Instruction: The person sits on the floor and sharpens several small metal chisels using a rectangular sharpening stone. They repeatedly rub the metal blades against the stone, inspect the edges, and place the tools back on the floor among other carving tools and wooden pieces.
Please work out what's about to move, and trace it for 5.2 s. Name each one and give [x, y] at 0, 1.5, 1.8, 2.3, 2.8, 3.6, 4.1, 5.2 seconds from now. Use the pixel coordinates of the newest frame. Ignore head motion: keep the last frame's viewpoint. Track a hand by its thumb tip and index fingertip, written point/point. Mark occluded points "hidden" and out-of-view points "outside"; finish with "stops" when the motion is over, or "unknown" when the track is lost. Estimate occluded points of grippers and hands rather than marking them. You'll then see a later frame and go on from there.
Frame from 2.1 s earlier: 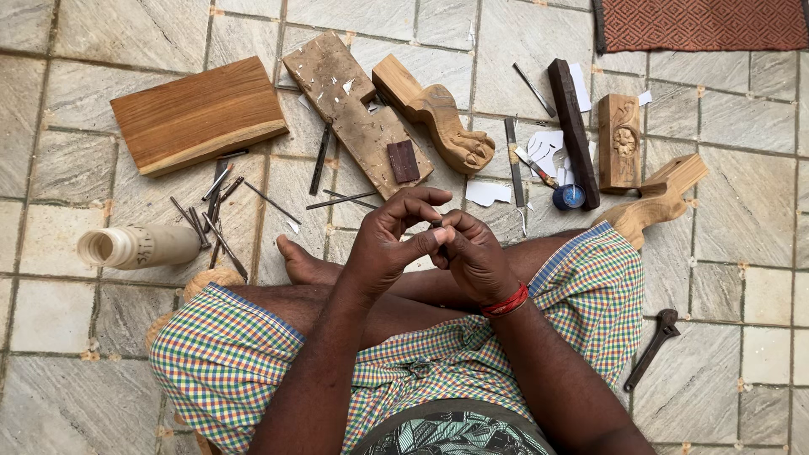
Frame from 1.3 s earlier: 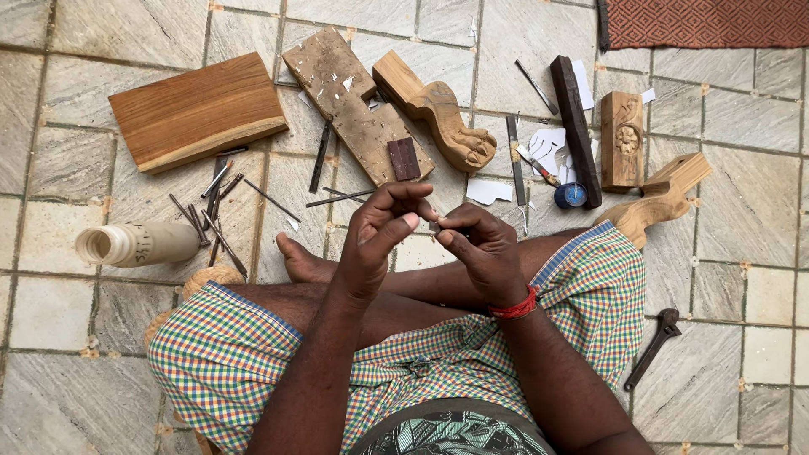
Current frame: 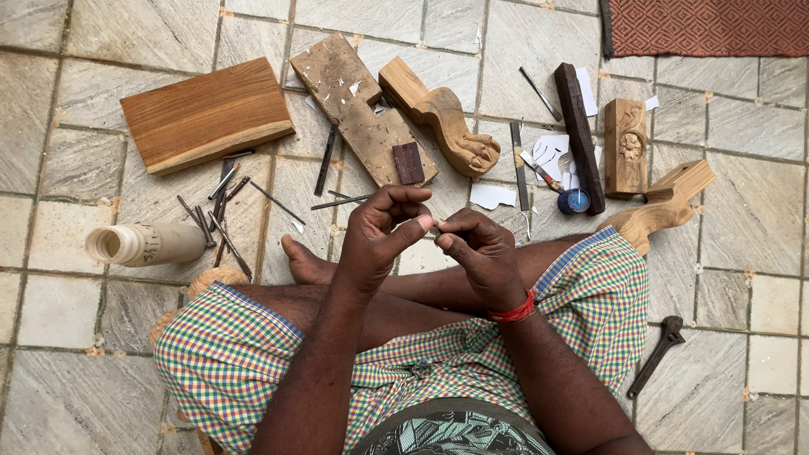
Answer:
small flat steel chisel: [436, 229] [430, 204] [430, 218] [429, 225] [425, 200] [469, 210] [469, 203] [469, 203]
bunch of thin metal chisels: [344, 200] [344, 200] [344, 200] [356, 194] [366, 192] [367, 195] [404, 210] [521, 158]
dark flat metal chisel: [326, 159] [326, 159] [326, 159] [326, 159] [326, 159] [326, 159] [326, 159] [477, 173]
left hand: [426, 223]/[427, 197] [328, 188]/[335, 176] [334, 196]/[334, 186] [338, 200]/[330, 189] [332, 191]/[333, 186] [333, 204]/[328, 194] [375, 193]/[368, 192] [458, 178]/[453, 172]
right hand: [444, 241]/[441, 229] [434, 212]/[430, 198] [434, 220]/[428, 212] [439, 224]/[428, 221] [422, 205]/[418, 200] [444, 206]/[439, 206] [421, 185]/[420, 182] [480, 145]/[467, 145]

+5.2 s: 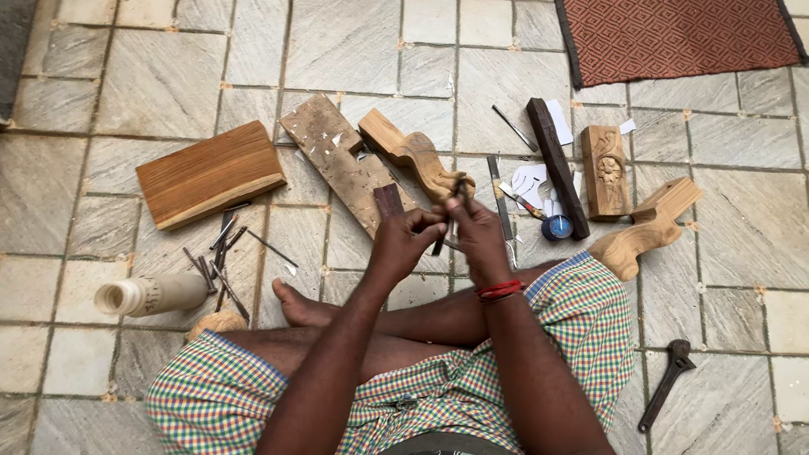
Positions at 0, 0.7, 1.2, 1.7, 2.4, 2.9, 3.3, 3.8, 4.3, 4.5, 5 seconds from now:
bunch of thin metal chisels: [451, 212] [496, 177] [482, 182] outside hidden hidden hidden hidden [740, 323] [674, 291] [690, 386]
dark flat metal chisel: [446, 225] [494, 169] hidden hidden hidden hidden hidden hidden hidden hidden hidden
worn notched wooden board: [346, 167] [331, 135] [324, 139] stops
wooden furniture leg with carved paw: [416, 155] [416, 155] [424, 158] [649, 120] [434, 349] [449, 112] [517, 44] [447, 233] [269, 328] [333, 310] [370, 319]
left hand: [442, 229]/[439, 223] [344, 212]/[383, 189] [332, 215]/[320, 188] [118, 396]/[105, 380] [430, 376]/[454, 326] [463, 147]/[472, 92] [523, 80]/[532, 31] [443, 297]/[456, 211] [274, 363]/[257, 323] [329, 335]/[324, 300] [356, 361]/[329, 311]
right hand: [455, 198]/[445, 198] [468, 185]/[479, 181] [436, 202]/[468, 185] [689, 210]/[739, 171] [582, 404]/[639, 357] outside outside outside [712, 301]/[721, 325] [656, 288]/[663, 285] [662, 378]/[667, 358]

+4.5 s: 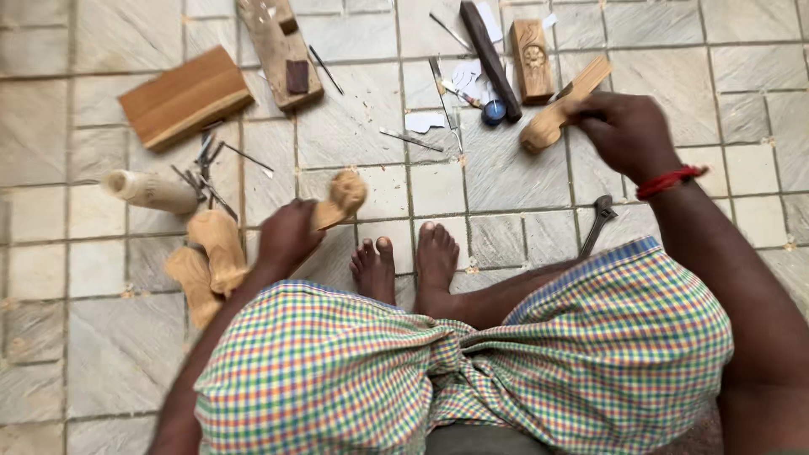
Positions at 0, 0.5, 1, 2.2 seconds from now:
bunch of thin metal chisels: [579, 116] [598, 186] [512, 182] [458, 148]
wooden furniture leg with carved paw: [322, 215] [357, 224] [366, 242] [372, 211]
left hand: [322, 237]/[313, 208] [350, 260]/[320, 222] [323, 272]/[338, 243] [374, 193]/[374, 188]
right hand: [570, 123]/[579, 125] [584, 193]/[589, 183] [500, 187]/[512, 190] [453, 155]/[450, 150]

